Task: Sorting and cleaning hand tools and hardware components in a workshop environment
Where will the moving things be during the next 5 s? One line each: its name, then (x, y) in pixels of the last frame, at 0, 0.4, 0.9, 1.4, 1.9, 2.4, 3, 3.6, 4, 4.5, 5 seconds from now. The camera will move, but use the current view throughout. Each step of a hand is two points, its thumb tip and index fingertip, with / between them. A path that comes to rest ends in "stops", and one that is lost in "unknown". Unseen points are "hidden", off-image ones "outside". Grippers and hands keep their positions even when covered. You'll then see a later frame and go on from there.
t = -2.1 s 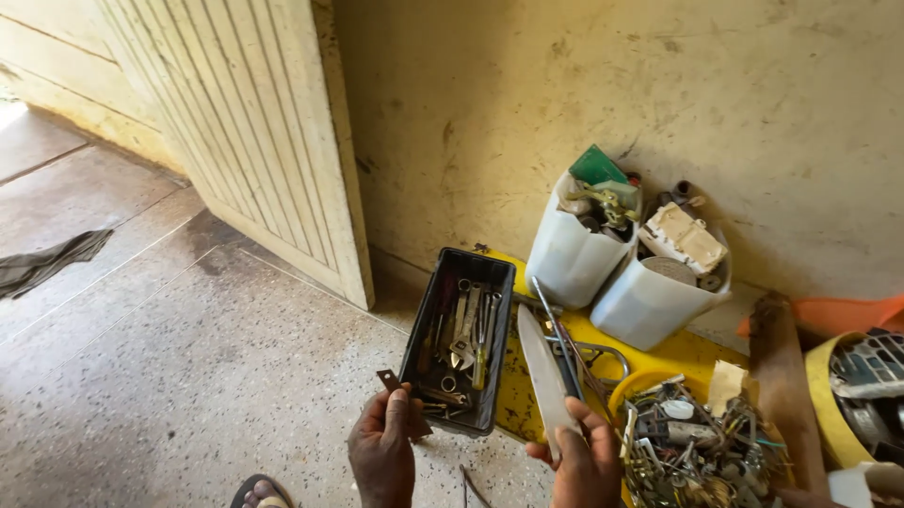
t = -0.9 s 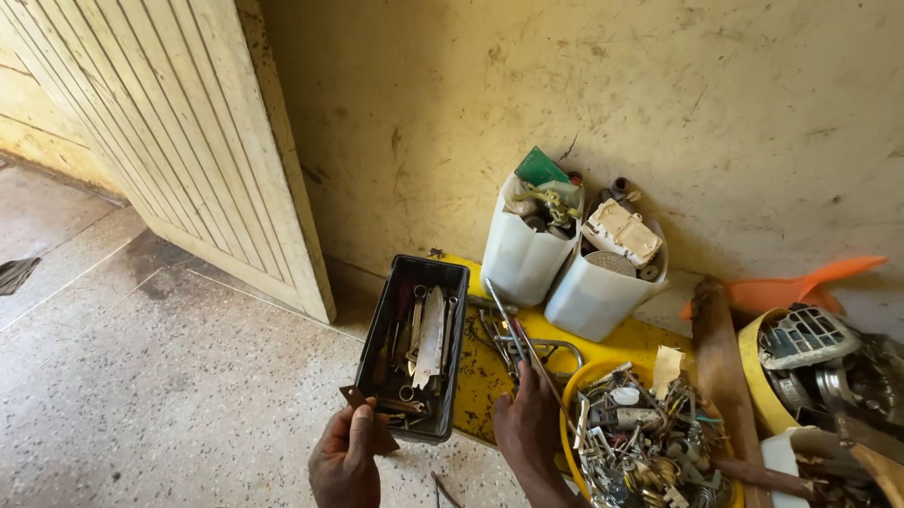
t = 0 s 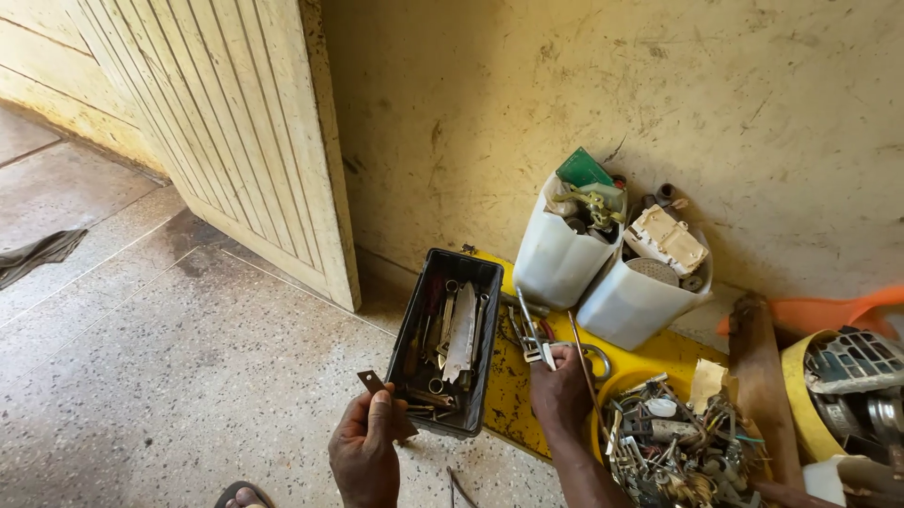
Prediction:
rusty flat metal strip with hole: (386, 402) (389, 403) (381, 406) (380, 411) (391, 408) (384, 402) (368, 403) (354, 413) (361, 412) stops
small F-shaped metal caliper: (542, 356) (507, 358) (453, 362) (422, 400) stops
long L-shaped socket wrench: (531, 325) (516, 326) (524, 349) (524, 349) (524, 349) (477, 354) (415, 356) (415, 348) stops
U-shaped bent metal tube: (596, 353) (596, 353) (596, 353) (596, 353) (596, 353) (596, 353) (596, 353) (596, 353) (596, 353) (569, 345) (559, 327)
long thin rusty rod: (582, 356) (578, 364) (572, 377) stops
left hand: (379, 394)/(392, 389) (382, 395)/(396, 389) (374, 398)/(388, 392) (371, 398)/(387, 394) (382, 397)/(395, 393) (376, 394)/(393, 391) (362, 394)/(377, 391) (350, 399)/(363, 399) (355, 401)/(369, 399) stops
right hand: (539, 362)/(546, 356) (553, 345)/(553, 337) (471, 359)/(460, 348) (447, 379)/(438, 374) (537, 418)/(546, 380) (478, 385)/(483, 356) (424, 362)/(425, 347) (503, 376)/(500, 364) (535, 347)/(529, 323) (534, 363)/(527, 343) (508, 385)/(508, 367)

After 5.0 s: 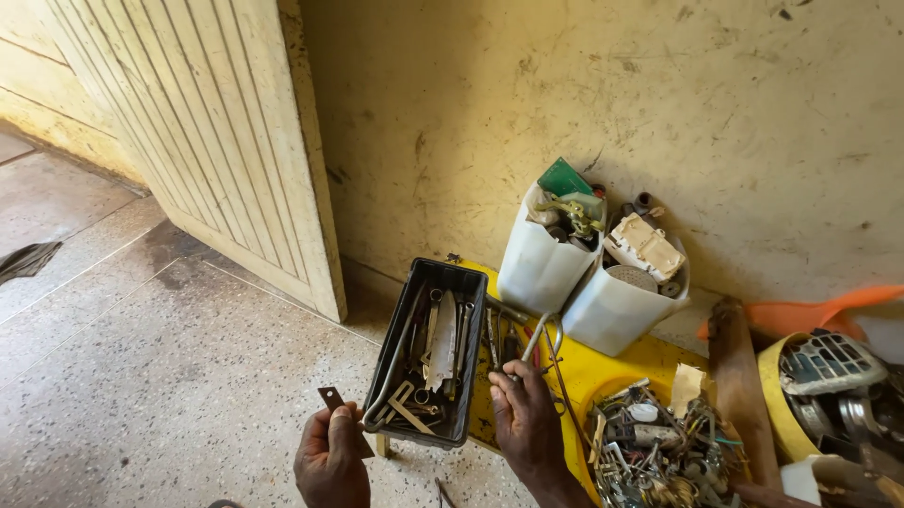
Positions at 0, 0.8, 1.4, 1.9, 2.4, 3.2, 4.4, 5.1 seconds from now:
U-shaped bent metal tube: (541, 332) (448, 305) stops
dark-handled metal tool: (516, 373) (516, 373) (506, 353) (505, 337) (457, 358) stops
short shiny spanner: (493, 341) (493, 341) (493, 341) (493, 341) (493, 341) (463, 319) hidden hidden
T-shaped socket wrench: (508, 310) (508, 310) (508, 310) (508, 310) (508, 310) (508, 310) (505, 316) (442, 289)
right hand: (492, 390)/(491, 372) (410, 372)/(410, 358) (492, 383)/(514, 352) (502, 360)/(511, 343) (497, 365)/(502, 354) (468, 336)/(472, 358) (500, 352)/(498, 359) (443, 329)/(459, 340)

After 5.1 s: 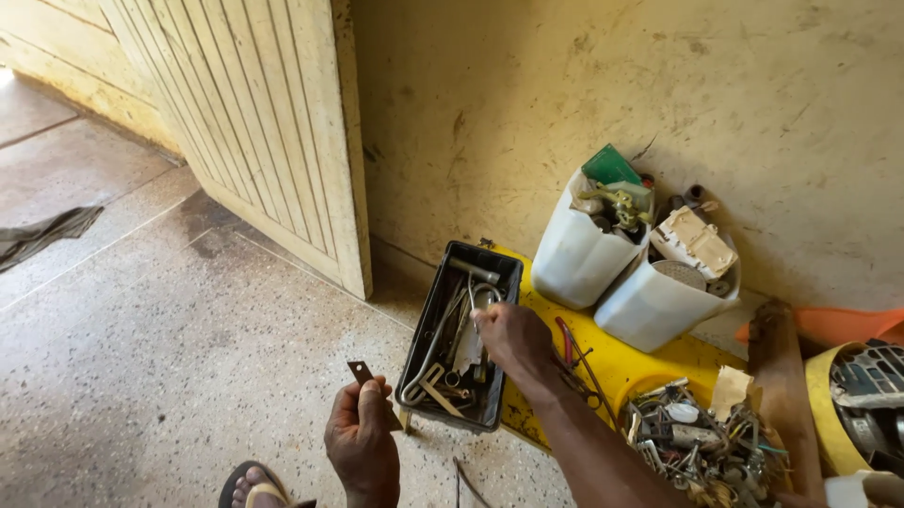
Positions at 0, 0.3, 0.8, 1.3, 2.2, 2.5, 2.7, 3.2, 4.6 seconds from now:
long ring spanner: (585, 392) (585, 392) (560, 381) (540, 373) (455, 346) (455, 346) hidden hidden hidden
brown-handled screwdriver: hidden (535, 383) (535, 383) hidden hidden (543, 374) (542, 344) (495, 310) hidden
curved metal wire tool: hidden (532, 312) (532, 312) (532, 312) (532, 312) (538, 314) (538, 303) (491, 277) (483, 273)
right hand: (475, 311)/(489, 323) (527, 408)/(526, 404) (561, 376)/(560, 352) (531, 375)/(541, 359) (541, 390)/(542, 367) (540, 388)/(554, 355) (543, 375)/(553, 350) (470, 337)/(484, 320) (524, 369)/(529, 354)

